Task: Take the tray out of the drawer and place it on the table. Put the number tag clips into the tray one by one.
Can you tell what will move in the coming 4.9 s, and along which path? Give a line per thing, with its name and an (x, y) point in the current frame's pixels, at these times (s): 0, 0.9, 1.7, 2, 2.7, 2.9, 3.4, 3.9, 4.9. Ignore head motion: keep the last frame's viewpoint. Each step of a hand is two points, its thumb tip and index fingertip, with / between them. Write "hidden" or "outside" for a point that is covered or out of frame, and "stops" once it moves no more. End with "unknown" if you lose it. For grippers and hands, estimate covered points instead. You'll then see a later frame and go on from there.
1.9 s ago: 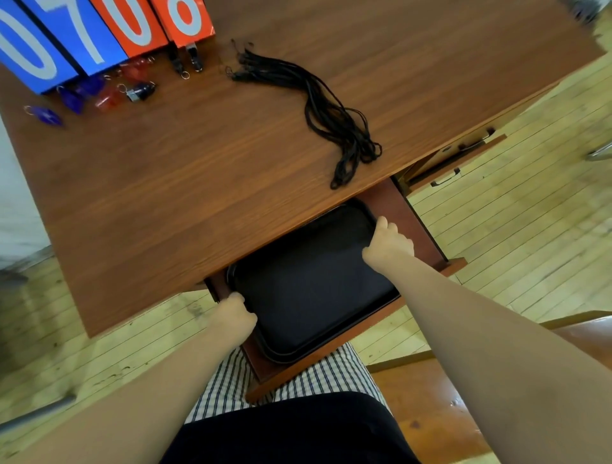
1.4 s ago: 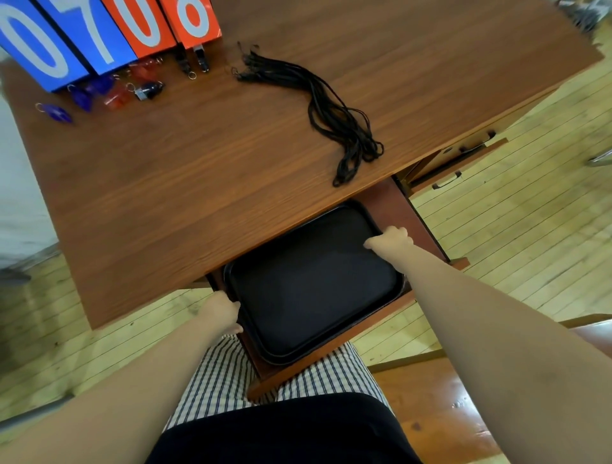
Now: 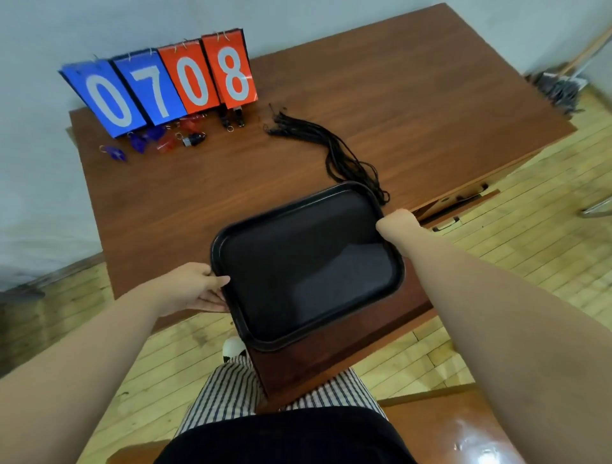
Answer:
black plastic tray: (306, 263) (226, 215) (220, 214) (222, 224) (217, 241) (216, 241) (216, 239) (211, 233) (211, 233)
left hand: (230, 281)/(230, 288) (163, 247)/(153, 237) (145, 221)/(145, 229) (148, 222)/(147, 227) (148, 226)/(142, 215) (148, 224)/(141, 214) (147, 221)/(140, 210) (137, 207)/(133, 204) (137, 199)/(131, 191)
right hand: (384, 223)/(385, 225) (291, 187)/(302, 177) (303, 189)/(297, 174) (307, 190)/(302, 179) (296, 209)/(303, 189) (293, 211)/(302, 190) (294, 207)/(299, 188) (294, 199)/(304, 176) (177, 150)/(176, 143)

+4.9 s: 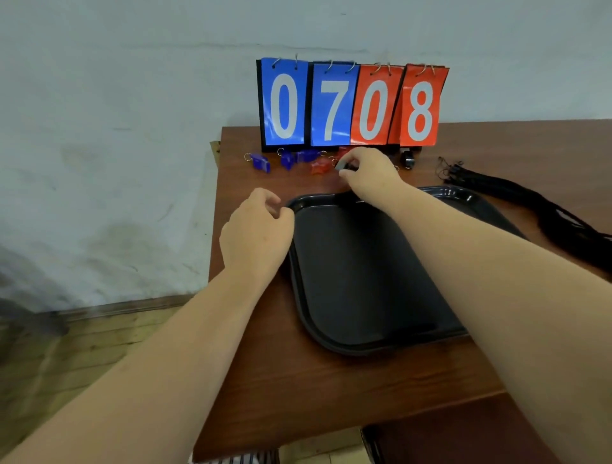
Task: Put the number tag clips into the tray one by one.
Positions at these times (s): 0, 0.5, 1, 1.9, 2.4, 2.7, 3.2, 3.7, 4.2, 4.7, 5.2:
black whistle-like clip with grey tip: (346, 166) (323, 167) (310, 210) (310, 209) (305, 210) stops
red whistle-like clip: (321, 166) (321, 166) (321, 166) (321, 166) (321, 166) (321, 166) (323, 172) (317, 186) (310, 209) (308, 224) (308, 222)
left hand: (283, 205)/(277, 196) (322, 172)/(325, 152) (305, 211)/(301, 198) (296, 203)/(295, 196) (280, 207)/(283, 192) (286, 212)/(287, 193) (294, 210)/(289, 190) (297, 210)/(292, 191) (284, 213)/(287, 191) (289, 215)/(292, 195) (288, 210)/(291, 196)
right hand: (339, 169)/(338, 163) (319, 157)/(319, 155) (313, 215)/(306, 200) (314, 208)/(311, 195) (330, 190)/(327, 179) (325, 171)/(324, 147) (320, 176)/(323, 163) (321, 172)/(313, 185) (315, 207)/(312, 200) (315, 225)/(312, 210) (317, 230)/(314, 208)

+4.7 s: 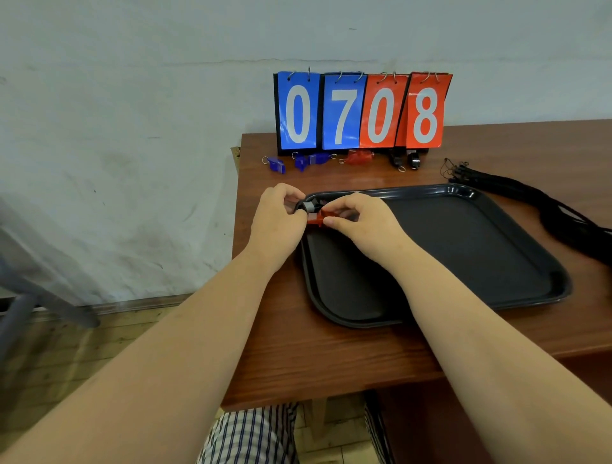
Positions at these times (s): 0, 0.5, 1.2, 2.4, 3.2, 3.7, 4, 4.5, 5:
red whistle-like clip: (357, 158) (357, 158) (357, 158) (351, 160) (360, 162) (341, 188) (328, 201) (321, 230) (319, 226)
right hand: (325, 218)/(322, 206) (326, 223)/(324, 204) (322, 222)/(323, 199) (353, 172)/(353, 147) (358, 169)/(359, 150) (340, 192)/(341, 183) (332, 208)/(332, 196) (323, 237)/(325, 223) (324, 234)/(325, 218)

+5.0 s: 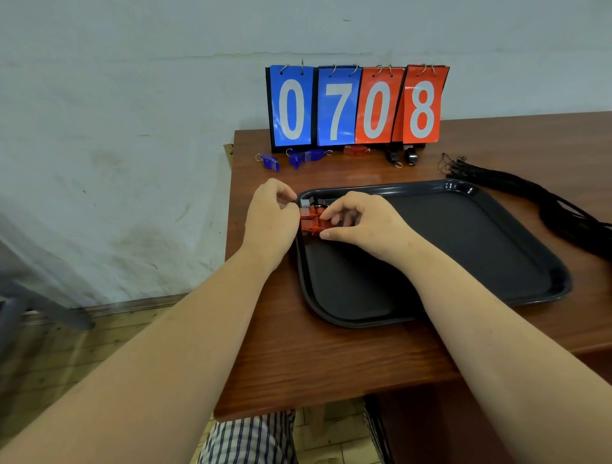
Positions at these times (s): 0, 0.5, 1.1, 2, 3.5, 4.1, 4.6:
blue whistle-like clip: (270, 163) (270, 163) (270, 163) (270, 163) (354, 175) (367, 182) (360, 183)
right hand: (320, 233)/(321, 217) (321, 232)/(324, 215) (319, 231)/(324, 215) (279, 152)/(280, 150) (354, 168)/(347, 168) (363, 170)/(347, 172) (338, 184)/(339, 189)

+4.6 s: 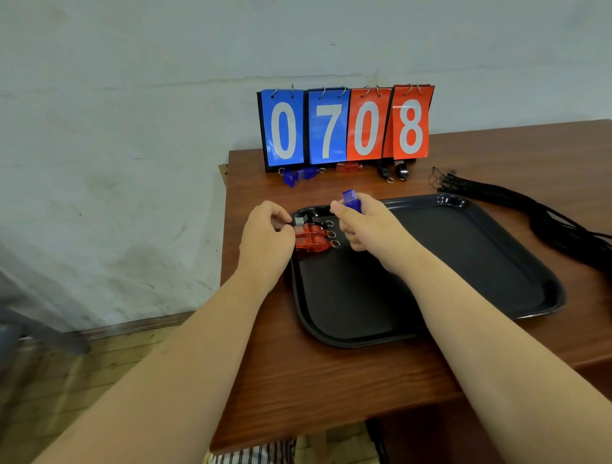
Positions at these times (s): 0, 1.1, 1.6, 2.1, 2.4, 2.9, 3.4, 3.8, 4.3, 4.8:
blue whistle-like clip: (352, 202) (305, 268) (307, 265) (312, 264) (316, 262) (315, 261) (315, 258) (314, 255) stops
right hand: (330, 203)/(332, 207) (316, 273)/(323, 263) (302, 282)/(313, 265) (321, 270)/(315, 258) (328, 263)/(319, 252) (330, 255)/(319, 249) (316, 266)/(316, 248) (316, 262)/(319, 243) (319, 262)/(320, 245) (332, 229)/(332, 226)

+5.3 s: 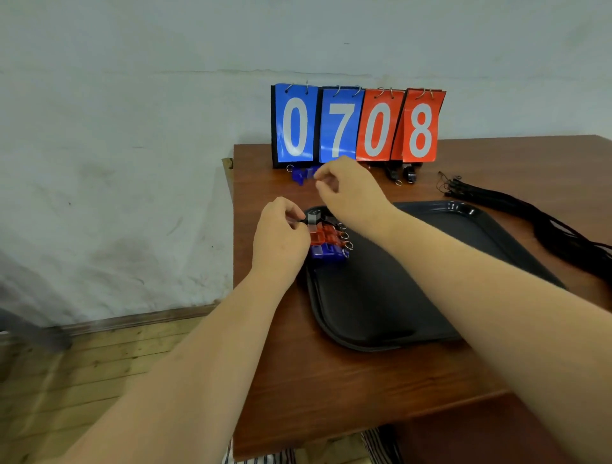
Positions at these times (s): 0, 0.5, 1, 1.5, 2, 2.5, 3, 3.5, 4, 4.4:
blue whistle-like clip: (299, 176) (300, 181) (301, 186) (363, 212) (375, 220) (354, 239) (334, 272) (332, 271) (323, 265) (327, 264)
right hand: (320, 181)/(315, 174) (292, 177)/(287, 170) (298, 190)/(294, 184) (356, 207)/(355, 188) (377, 226)/(374, 213) (356, 246)/(356, 237) (339, 281)/(343, 262) (337, 279)/(342, 259) (328, 274)/(332, 257) (331, 272)/(336, 255)

